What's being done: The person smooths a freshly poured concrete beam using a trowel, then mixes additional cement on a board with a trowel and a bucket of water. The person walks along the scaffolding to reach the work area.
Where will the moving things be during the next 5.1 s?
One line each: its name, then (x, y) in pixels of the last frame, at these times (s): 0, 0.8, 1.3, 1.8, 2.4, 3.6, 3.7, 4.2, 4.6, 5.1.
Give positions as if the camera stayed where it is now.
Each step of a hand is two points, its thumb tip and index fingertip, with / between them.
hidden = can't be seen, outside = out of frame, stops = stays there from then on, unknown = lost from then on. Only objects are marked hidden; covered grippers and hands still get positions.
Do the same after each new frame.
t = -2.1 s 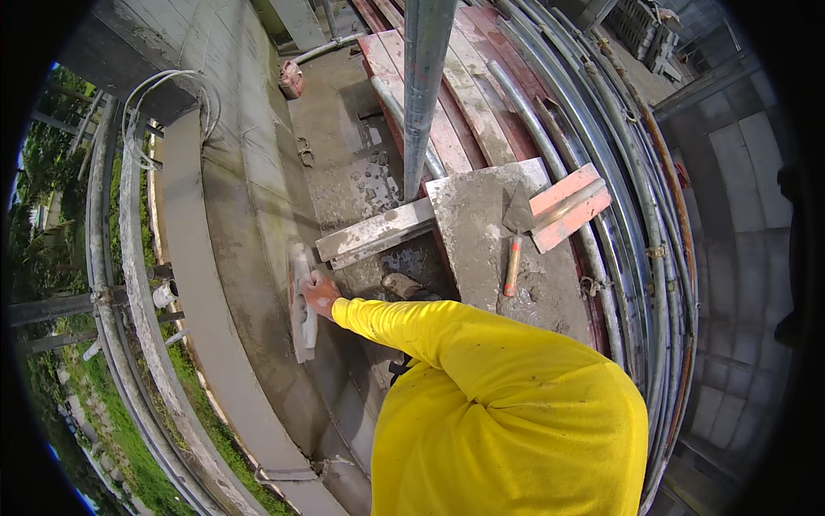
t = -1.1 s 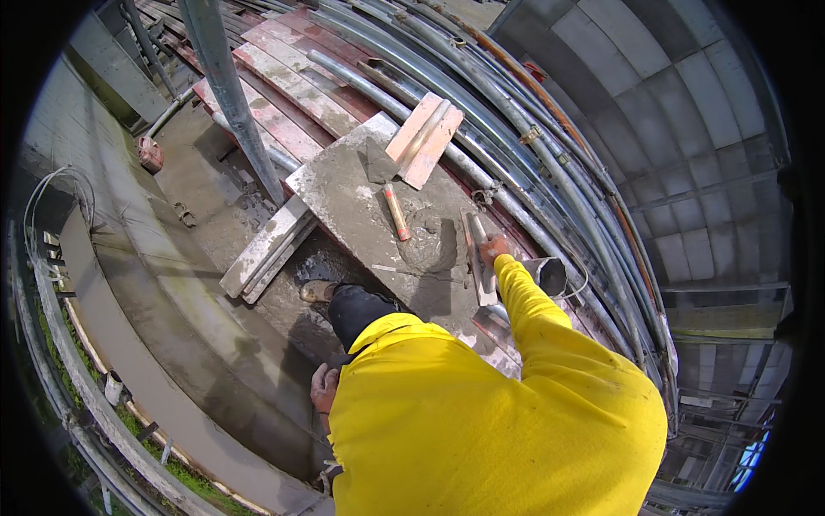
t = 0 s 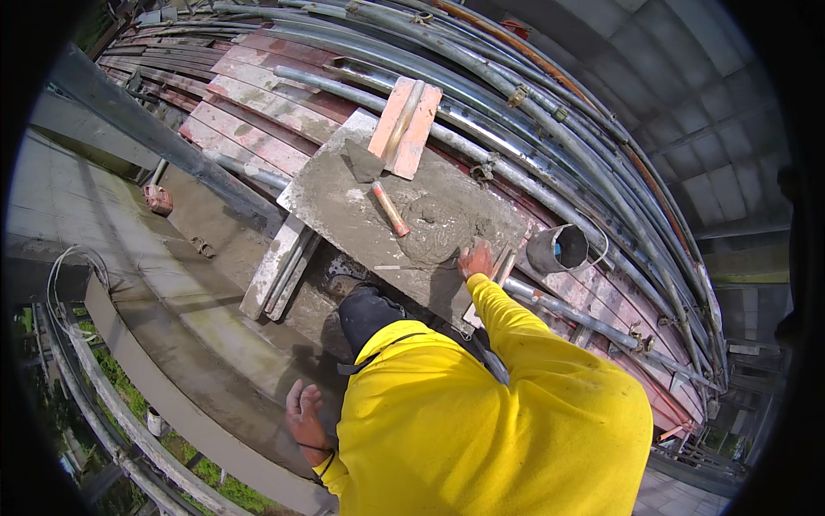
pointed trowel with orange handle: (376, 187) (357, 214) (364, 272) (410, 245) (434, 251) (414, 260) (406, 256) (393, 264) (401, 259) (421, 258)
small blue water scoop: (557, 249) (557, 249) (557, 249) (541, 257) hidden hidden hidden (568, 246) (469, 213) (497, 199)
left hand: (304, 392)/(300, 382) (335, 266)/(336, 263) (358, 301)/(348, 300) (372, 284)/(376, 258) (403, 294)/(404, 274) (410, 296)/(397, 284) (406, 288)/(390, 268) (395, 305)/(377, 291) (401, 298)/(386, 278) (407, 300)/(407, 274)
right hand: (465, 249)/(474, 239) (356, 226)/(354, 235) (538, 217)/(543, 212) (539, 256)/(542, 261) (541, 257)/(545, 256) (536, 247)/(539, 248) (545, 246)/(547, 247) (576, 237)/(578, 238) (461, 204)/(461, 208) (492, 191)/(493, 192)

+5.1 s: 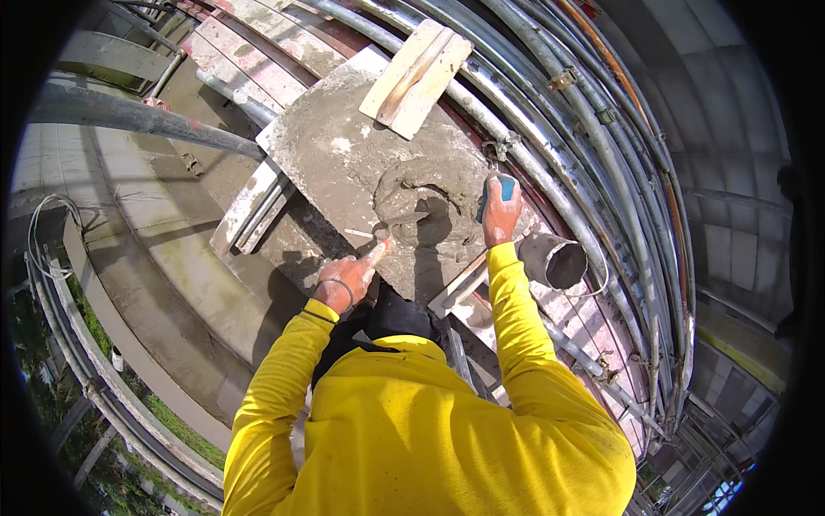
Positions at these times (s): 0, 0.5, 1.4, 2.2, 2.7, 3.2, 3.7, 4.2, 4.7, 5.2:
pointed trowel with orange handle: (389, 240) (408, 228) (371, 241) (364, 238) (345, 223) (332, 201) (333, 199) (345, 173) (278, 128) (406, 199)
small blue water scoop: (496, 193) (599, 265) hidden (466, 208) (468, 197) (568, 259) hidden hidden hidden (557, 260)
left hand: (369, 275)/(376, 246) (387, 258)/(381, 245) (360, 275)/(354, 258) (357, 273)/(351, 243) (340, 259)/(338, 250) (329, 227)/(329, 230) (328, 247)/(316, 240) (350, 215)/(344, 215) (312, 169)/(297, 160) (400, 263)/(400, 254)
right hand: (496, 179)/(497, 179) (596, 251)/(598, 256) (520, 244)/(524, 248) (467, 187)/(465, 188) (470, 177)/(471, 178) (593, 249)/(587, 254) (529, 228)/(543, 222) (432, 228)/(430, 221) (452, 245)/(447, 240) (395, 225)/(392, 225)

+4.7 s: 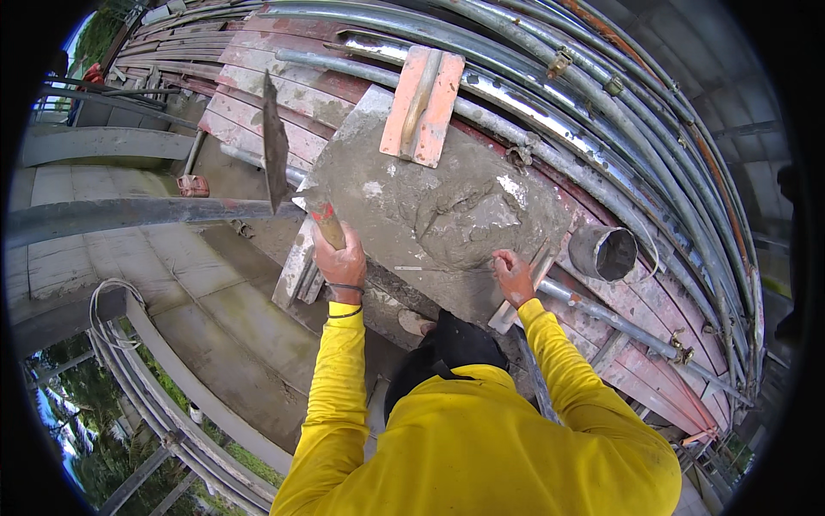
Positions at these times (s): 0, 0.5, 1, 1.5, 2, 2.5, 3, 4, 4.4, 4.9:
pointed trowel with orange handle: (303, 193) (442, 228) (554, 253) (553, 260) (504, 258) (489, 252) (483, 250) (482, 240) (482, 247) (491, 261)
thin stick with a white end: (428, 268) (428, 268) (415, 231) (406, 203) (425, 211) (439, 210) (458, 221) (447, 235) (473, 215) (455, 212)
left hand: (344, 223)/(329, 218) (449, 290)/(448, 281) (417, 278)/(412, 267) (372, 248)/(369, 229) (407, 239)/(404, 245) (427, 231)/(421, 235) (437, 239)/(429, 244) (453, 246)/(445, 252) (455, 235)/(448, 231) (428, 241)/(418, 239)
right hand: (499, 260)/(493, 256) (436, 256)/(435, 255) (547, 278)/(549, 280) (545, 284)/(549, 285) (505, 280)/(523, 273) (494, 274)/(511, 269) (489, 269)/(505, 266) (484, 263)/(501, 264) (484, 266)/(497, 273) (491, 279)/(496, 294)

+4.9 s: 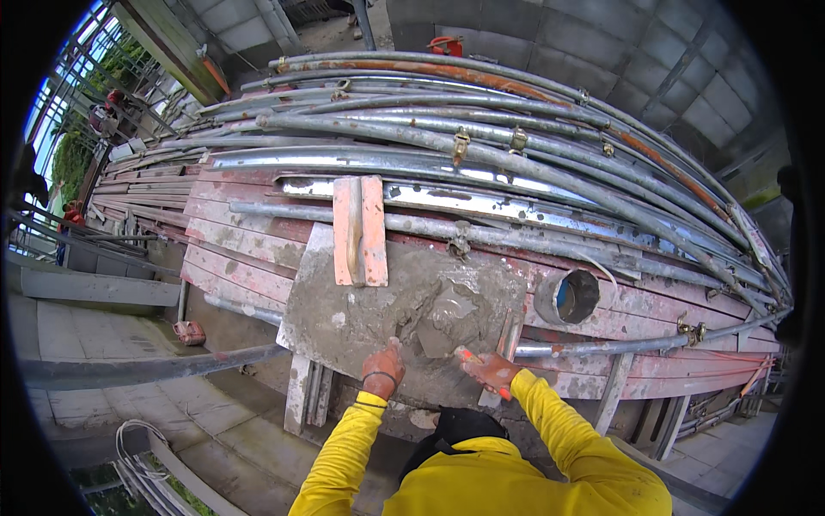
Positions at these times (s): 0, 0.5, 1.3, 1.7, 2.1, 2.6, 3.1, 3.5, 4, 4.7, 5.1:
pointed trowel with orange handle: (459, 351) (457, 334) (449, 335) (441, 332) (444, 340) (447, 330) (471, 298) (460, 301) (466, 335) (466, 345) (469, 344)
thin stick with a white end: (412, 320) (407, 316) (416, 340) (412, 328) (415, 331) (420, 339) (391, 326) (394, 317) (432, 331) stops
left hand: (399, 349)/(392, 349) (401, 342)/(396, 339) (419, 355)/(413, 362) (414, 346)/(411, 354) (411, 348)/(407, 356) (410, 349)/(402, 355) (386, 353)/(387, 361) (384, 357)/(381, 358) (418, 362)/(415, 346) (411, 365)/(409, 349) (417, 366)/(415, 352)
right hand: (462, 367)/(473, 377) (461, 354)/(478, 350) (453, 356)/(467, 353) (444, 355)/(459, 353) (450, 359)/(466, 354) (456, 351)/(469, 339) (480, 326)/(484, 304) (482, 319)/(478, 303) (500, 349)/(491, 330) (496, 352)/(489, 339) (500, 352)/(493, 339)

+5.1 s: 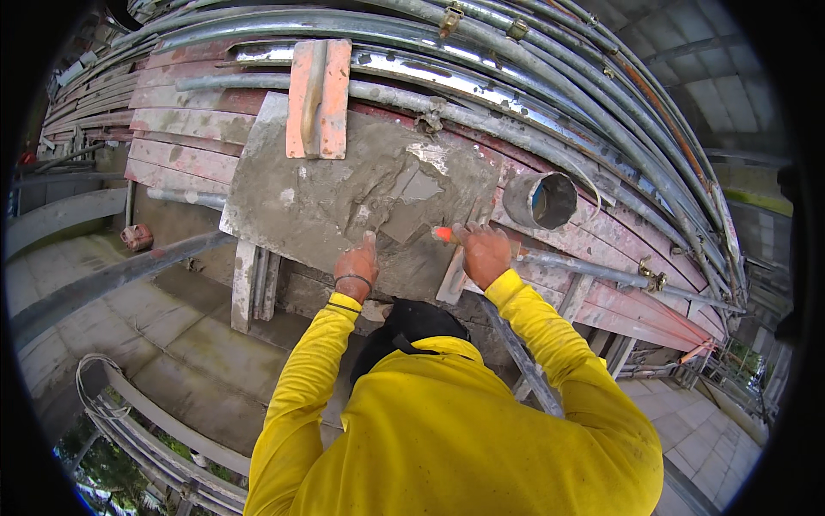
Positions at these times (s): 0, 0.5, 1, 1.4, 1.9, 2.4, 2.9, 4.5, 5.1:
pointed trowel with orange handle: (433, 232) (446, 232) (432, 239) (429, 253) (456, 244) (477, 207) (477, 230) (438, 212) (463, 191)
thin stick with a white end: (383, 214) (380, 222) (393, 229) (380, 227) (330, 217) (314, 230) stops
left hand: (372, 254)/(370, 238) (366, 256)/(363, 241) (402, 266)/(400, 248) (373, 260)/(372, 242) (334, 241)/(330, 241) (329, 271)/(319, 266) (343, 309)/(343, 303) (341, 313)/(340, 311) (353, 307)/(353, 303)
right hand: (467, 246)/(460, 230) (478, 253)/(470, 230) (447, 264)/(439, 265) (445, 273)/(435, 279) (471, 269)/(458, 274) (477, 232)/(487, 222) (474, 252)/(487, 245) (430, 231)/(430, 237) (466, 217)/(478, 210)

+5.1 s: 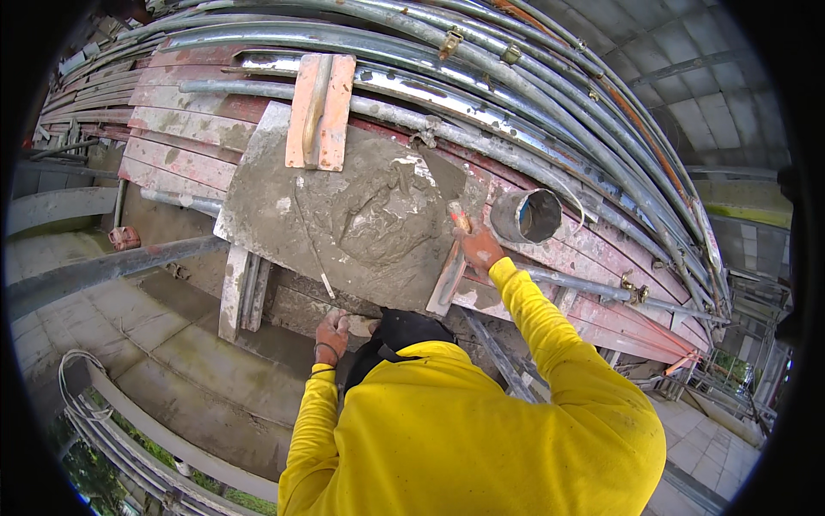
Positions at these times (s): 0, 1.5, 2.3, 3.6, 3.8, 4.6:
pointed trowel with orange handle: (454, 205) (374, 278) (423, 227) (425, 209) (403, 227) (334, 236)
left hand: (343, 318)/(343, 315) (358, 308)/(348, 295) (425, 263)/(424, 270) (420, 242)/(420, 253) (398, 270)/(392, 273) (324, 271)/(313, 259)
right hand: (457, 230)/(468, 224) (474, 282)/(468, 281) (484, 274)/(479, 273) (486, 270)/(484, 267) (489, 265)/(486, 262) (518, 232)/(517, 227)

